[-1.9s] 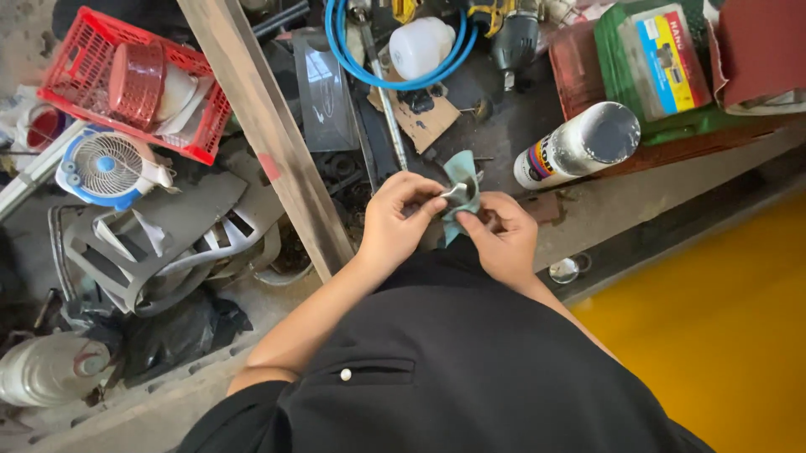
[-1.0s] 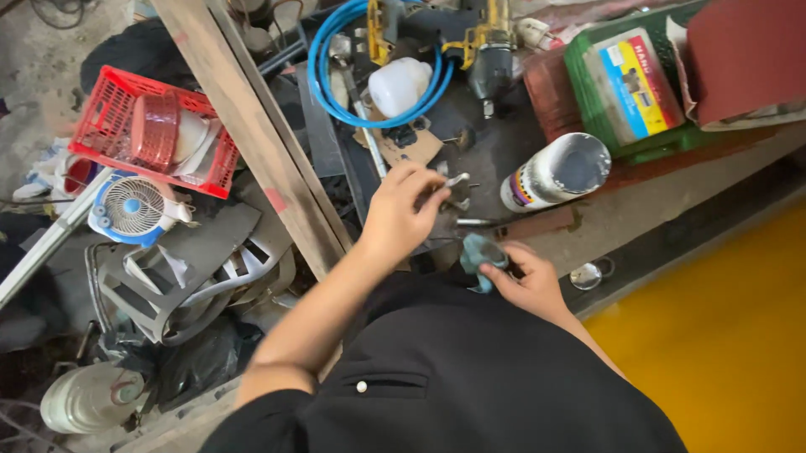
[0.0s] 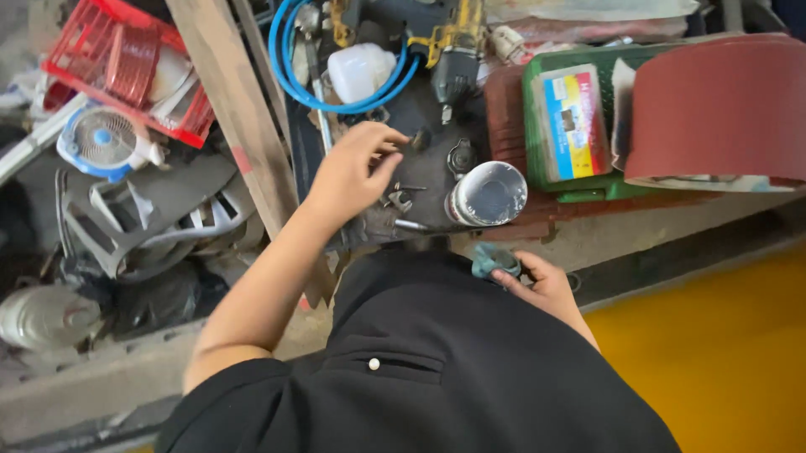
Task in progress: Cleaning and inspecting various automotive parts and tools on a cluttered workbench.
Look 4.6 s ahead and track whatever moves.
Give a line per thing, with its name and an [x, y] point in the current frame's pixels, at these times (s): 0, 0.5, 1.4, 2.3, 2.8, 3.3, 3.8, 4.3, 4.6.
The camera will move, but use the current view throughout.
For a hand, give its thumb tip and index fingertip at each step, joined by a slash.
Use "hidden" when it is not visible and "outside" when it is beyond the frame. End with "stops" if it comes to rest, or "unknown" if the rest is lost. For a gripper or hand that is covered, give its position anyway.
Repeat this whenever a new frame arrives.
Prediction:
teal cloth: [492, 262] [496, 242] [468, 242] [466, 259] [495, 263] [496, 269] stops
small thin screw: [412, 187] [420, 177] [447, 242] [408, 205] hidden hidden hidden hidden hidden
left hand: [400, 159]/[405, 141] [404, 182]/[406, 171] [445, 246]/[441, 236] [418, 208]/[409, 202] [443, 148]/[441, 138] [467, 146]/[466, 140] [474, 140]/[473, 134] [485, 129]/[487, 124] [484, 130]/[487, 125]
right hand: [497, 276]/[503, 266] [501, 260]/[499, 243] [481, 261]/[476, 239] [470, 241]/[455, 244] [502, 247]/[489, 250] [507, 252]/[503, 241] [518, 263]/[522, 250] [517, 262]/[512, 256] [518, 260]/[512, 250]

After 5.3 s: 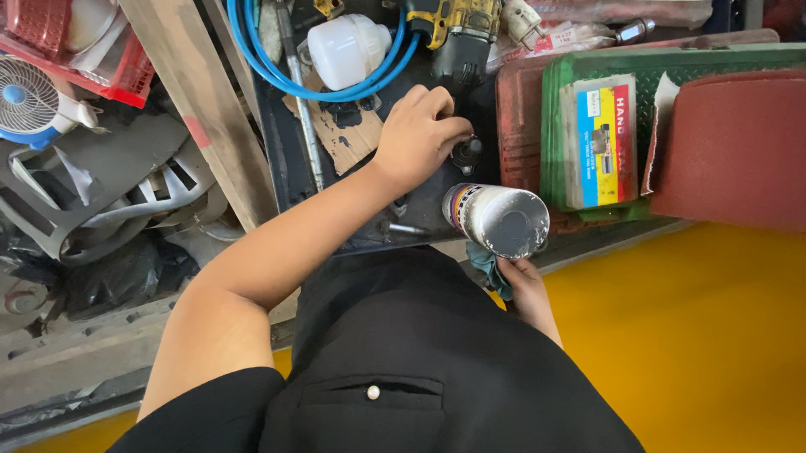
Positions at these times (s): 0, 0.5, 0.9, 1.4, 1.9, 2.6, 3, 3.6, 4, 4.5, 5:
teal cloth: [487, 266] [490, 263] [488, 261] [445, 284] hidden hidden [380, 312] [355, 289] [355, 298] [346, 301] [392, 294]
shiny metal shaft bolt: [405, 229] [405, 229] [405, 229] [405, 229] [405, 247] [411, 249] [350, 299] [348, 299] [336, 288] [329, 296] [386, 293]
left hand: [464, 139]/[468, 133] [441, 135]/[447, 120] [382, 175]/[377, 162] [369, 224]/[368, 213] [336, 259]/[335, 251] [323, 282]/[319, 275] [345, 297]/[343, 267] [323, 283]/[333, 268] [336, 287]/[340, 271] [330, 298]/[342, 269] [358, 286]/[369, 277]
right hand: [502, 257]/[492, 251] [505, 253]/[492, 249] [503, 265]/[494, 252] [461, 272]/[461, 278] [416, 248]/[422, 234] [425, 245]/[436, 240] [370, 292]/[378, 276] [377, 305]/[359, 279] [358, 299]/[348, 271] [360, 303]/[349, 269] [405, 294]/[409, 265]

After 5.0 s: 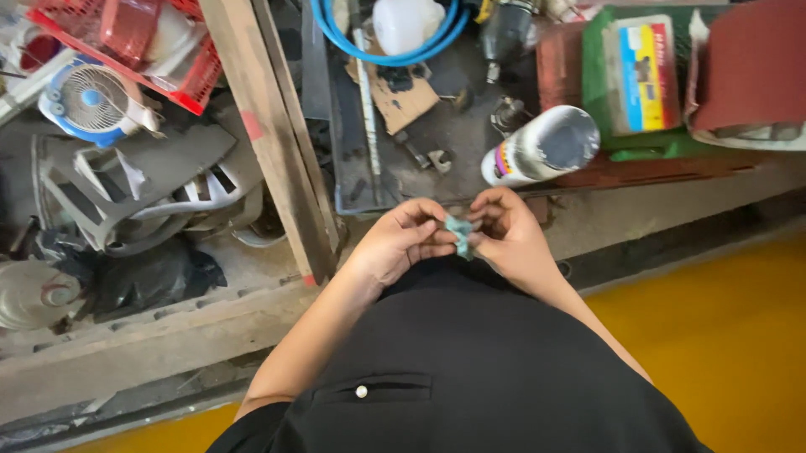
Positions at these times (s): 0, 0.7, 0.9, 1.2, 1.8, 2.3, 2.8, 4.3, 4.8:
teal cloth: [460, 234] [444, 230] [424, 238] [377, 240] [327, 251] [331, 246] [325, 239] [299, 257] [299, 252]
shiny metal shaft bolt: [460, 223] [446, 227] [426, 221] [377, 219] [320, 227] [325, 222] [317, 214] [285, 236] [285, 230]
small wire wheel brush: [461, 98] [461, 98] [461, 98] [461, 98] hidden hidden [471, 109] [334, 132] hidden
left hand: [431, 220]/[441, 214] [439, 222]/[447, 213] [419, 226]/[429, 214] [373, 228]/[370, 204] [324, 240]/[322, 222] [328, 234]/[326, 219] [321, 227]/[317, 212] [291, 246]/[288, 234] [291, 239]/[289, 228]
right hand: [469, 238]/[476, 209] [463, 245]/[458, 235] [457, 257]/[453, 242] [531, 226]/[527, 211] [490, 99]/[502, 91] [503, 96]/[510, 95] [480, 95]/[484, 92] [336, 112]/[339, 101] unknown

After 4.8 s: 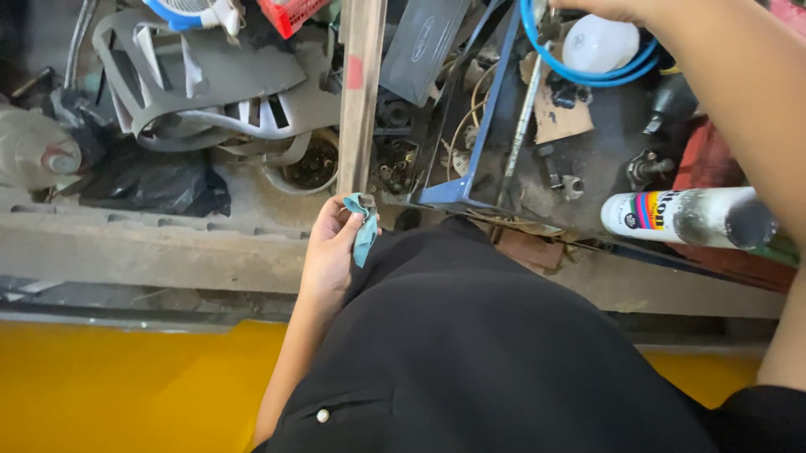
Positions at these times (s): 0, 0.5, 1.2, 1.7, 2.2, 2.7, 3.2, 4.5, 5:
teal cloth: [363, 228] [368, 225] [561, 283] [618, 302] [645, 311] [622, 327] [577, 262] hidden hidden
shiny metal shaft bolt: [366, 203] [373, 198] [559, 255] [634, 290] [658, 313] [623, 324] [576, 261] [602, 209] hidden
left hand: [360, 212]/[361, 200] [367, 209]/[367, 195] [543, 268]/[543, 214] [607, 290]/[609, 265] [607, 305]/[625, 288] [594, 325]/[608, 310] [560, 265]/[581, 224] [575, 188]/[607, 189] [586, 201]/[622, 199]

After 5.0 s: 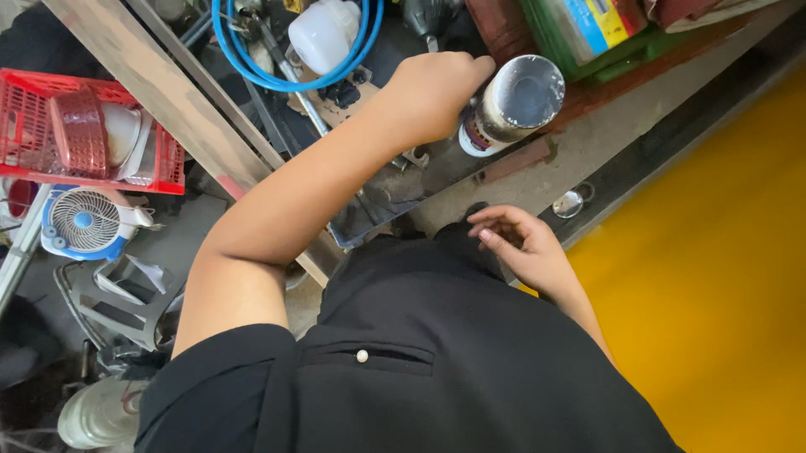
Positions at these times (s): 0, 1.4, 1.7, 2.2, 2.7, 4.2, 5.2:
teal cloth: hidden [362, 212] [385, 202] [452, 202] [503, 213] [532, 229] [455, 264]
small forked metal bracket: [417, 157] [446, 136] [451, 154] [452, 197] [513, 210] [550, 232] [456, 277]
left hand: [455, 101]/[479, 73] [317, 229]/[325, 211] [356, 211]/[359, 198] [437, 207]/[429, 193] [491, 223]/[481, 189] [520, 241]/[513, 221] [451, 275]/[431, 261]
right hand: [483, 234]/[474, 219] [457, 145]/[466, 136] [479, 164]/[483, 151] [475, 200]/[471, 195] [514, 206]/[488, 178] [547, 230]/[534, 214] [467, 257]/[451, 248]

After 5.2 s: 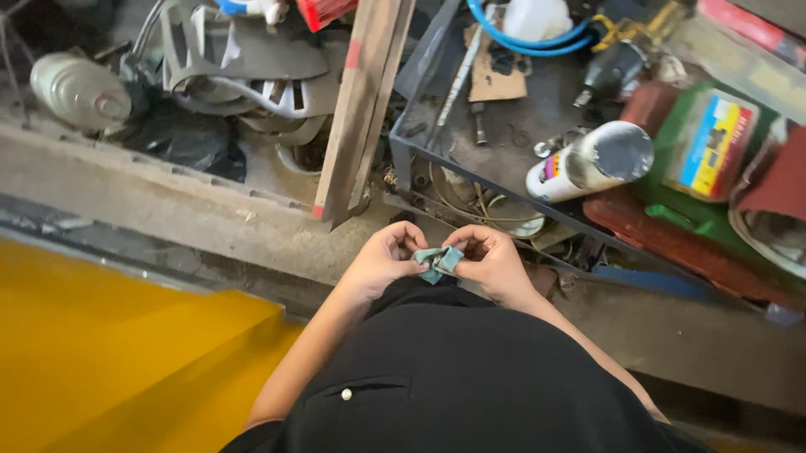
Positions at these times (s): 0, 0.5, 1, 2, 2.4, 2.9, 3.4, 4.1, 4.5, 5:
teal cloth: [436, 262] [415, 242] [405, 205] [406, 168] [411, 162] [412, 180] [420, 190] [430, 193] [424, 176] [419, 170]
small forked metal bracket: [436, 260] [414, 238] [404, 197] [404, 158] [408, 167] [412, 178] [430, 185] [522, 206] [546, 202] [548, 207]
left hand: [424, 266]/[423, 244] [399, 245]/[400, 221] [388, 200]/[389, 194] [386, 163]/[394, 154] [392, 147]/[400, 144] [393, 162]/[403, 161] [410, 172]/[421, 170] [429, 168]/[438, 167] [423, 151]/[431, 151] [420, 142]/[430, 143]
right hand: [449, 264]/[446, 248] [427, 241]/[421, 226] [417, 204]/[415, 192] [415, 166]/[411, 151] [406, 177]/[406, 144] [424, 185]/[428, 179] [431, 192]/[440, 171] [507, 211]/[530, 210] [533, 205]/[545, 212] [534, 212]/[548, 219]

